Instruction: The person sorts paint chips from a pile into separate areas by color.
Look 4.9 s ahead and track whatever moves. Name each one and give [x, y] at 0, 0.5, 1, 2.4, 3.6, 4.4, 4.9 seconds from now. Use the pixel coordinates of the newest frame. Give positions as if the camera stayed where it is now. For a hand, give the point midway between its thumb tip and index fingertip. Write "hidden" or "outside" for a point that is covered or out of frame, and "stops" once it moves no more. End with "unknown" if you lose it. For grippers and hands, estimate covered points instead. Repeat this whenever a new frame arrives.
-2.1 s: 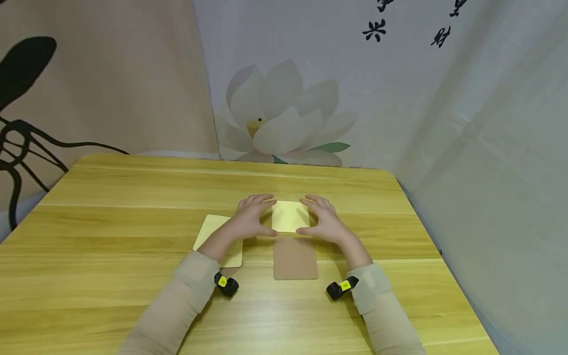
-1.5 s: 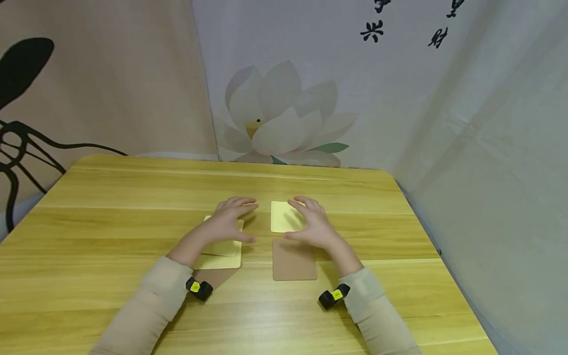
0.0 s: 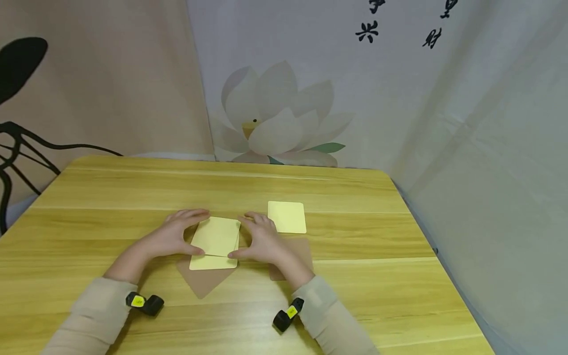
yellow paint chip: [217, 236] [216, 236] [216, 235] [245, 226] [283, 215] stops
left hand: [204, 233] [202, 233] [202, 234] [231, 227] [269, 216] stops
right hand: [228, 235] [223, 238] [224, 237] [253, 228] [288, 217] stops

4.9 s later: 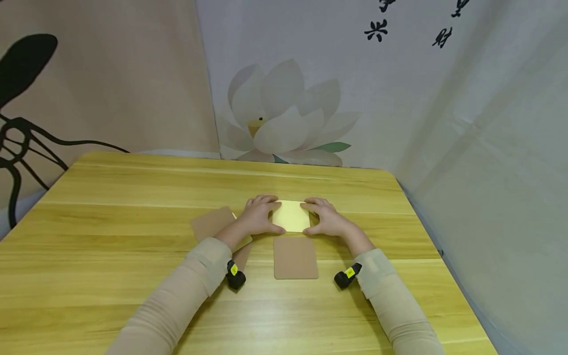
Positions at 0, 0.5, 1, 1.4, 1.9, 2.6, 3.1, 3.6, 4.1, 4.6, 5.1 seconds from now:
brown paint chip: [214, 223] [214, 223] [214, 223] [214, 223] [214, 223] [214, 223] [217, 228] [217, 229] [218, 229] [221, 228] [233, 230]
left hand: [278, 216] [276, 214] [265, 215] [247, 218] [225, 220] [204, 228] [200, 234] [199, 233] [200, 232] [203, 232] [213, 232]
right hand: [297, 217] [295, 217] [283, 220] [270, 221] [253, 224] [229, 226] [223, 225] [221, 225] [221, 225] [223, 225] [233, 228]

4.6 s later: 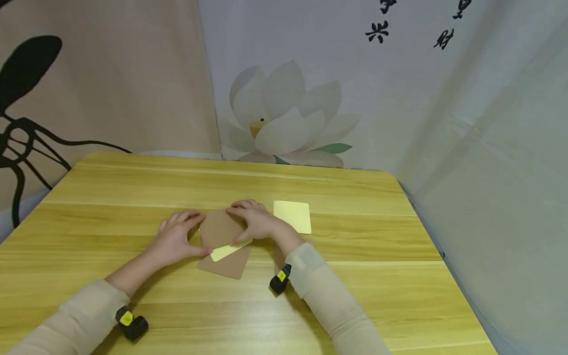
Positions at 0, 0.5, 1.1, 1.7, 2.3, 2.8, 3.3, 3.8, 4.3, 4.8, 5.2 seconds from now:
brown paint chip: [222, 229] [233, 230] [257, 235] [275, 241] [291, 250] [296, 254] [296, 257] [296, 257] [292, 260] stops
left hand: [204, 232] [214, 232] [238, 236] [256, 242] [272, 249] [278, 254] [279, 256] [278, 257] [268, 249] [245, 240] [228, 238]
right hand: [223, 226] [234, 228] [258, 234] [275, 242] [291, 250] [295, 255] [296, 257] [296, 258] [293, 251] [280, 242] [265, 237]

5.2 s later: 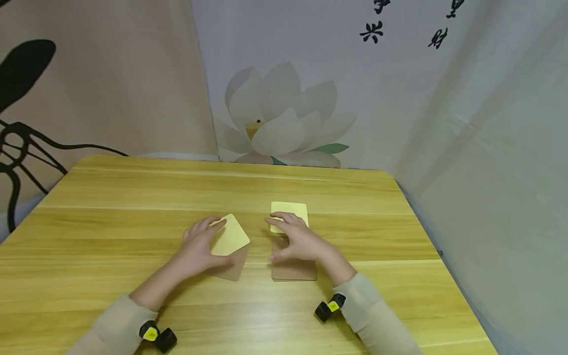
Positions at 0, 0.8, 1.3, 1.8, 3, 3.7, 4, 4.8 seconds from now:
yellow paint chip: [225, 237] [225, 237] [224, 237] [224, 237] [225, 241] [228, 243] [239, 238] [268, 226]
left hand: [225, 239] [209, 243] [209, 244] [208, 243] [209, 246] [216, 244] [227, 240] [256, 227]
right hand: [262, 238] [236, 233] [230, 232] [229, 234] [227, 236] [229, 238] [241, 235] [269, 225]

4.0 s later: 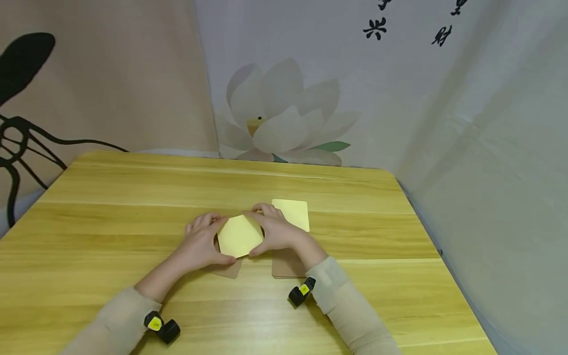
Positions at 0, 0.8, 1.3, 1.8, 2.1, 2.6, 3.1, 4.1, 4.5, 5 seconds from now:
yellow paint chip: [240, 236] [268, 224] [285, 216] [290, 215] stops
left hand: [227, 237] [257, 224] [273, 216] [279, 213] [279, 213] [278, 215] [277, 213] [248, 221] [234, 228] [222, 241]
right hand: [241, 232] [270, 223] [286, 215] [290, 213] [290, 213] [290, 214] [290, 213] [272, 220] [260, 228] [245, 239]

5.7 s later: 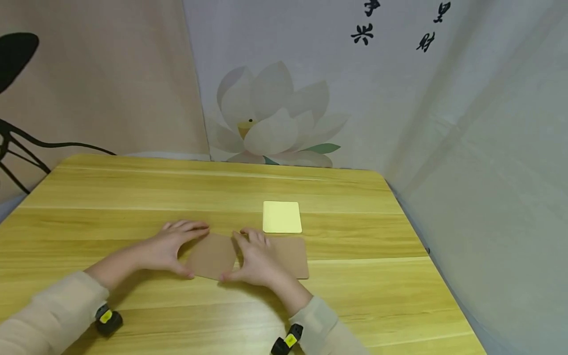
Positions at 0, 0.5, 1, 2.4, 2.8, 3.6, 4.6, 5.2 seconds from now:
brown paint chip: [212, 256] [211, 256] [211, 257] [218, 257] [231, 256] [263, 256] [284, 256] [286, 257]
left hand: [198, 251] [198, 252] [199, 254] [209, 255] [221, 253] [252, 256] [273, 256] [273, 257]
right hand: [221, 254] [218, 257] [217, 258] [225, 256] [237, 255] [266, 258] [287, 258] [287, 258]

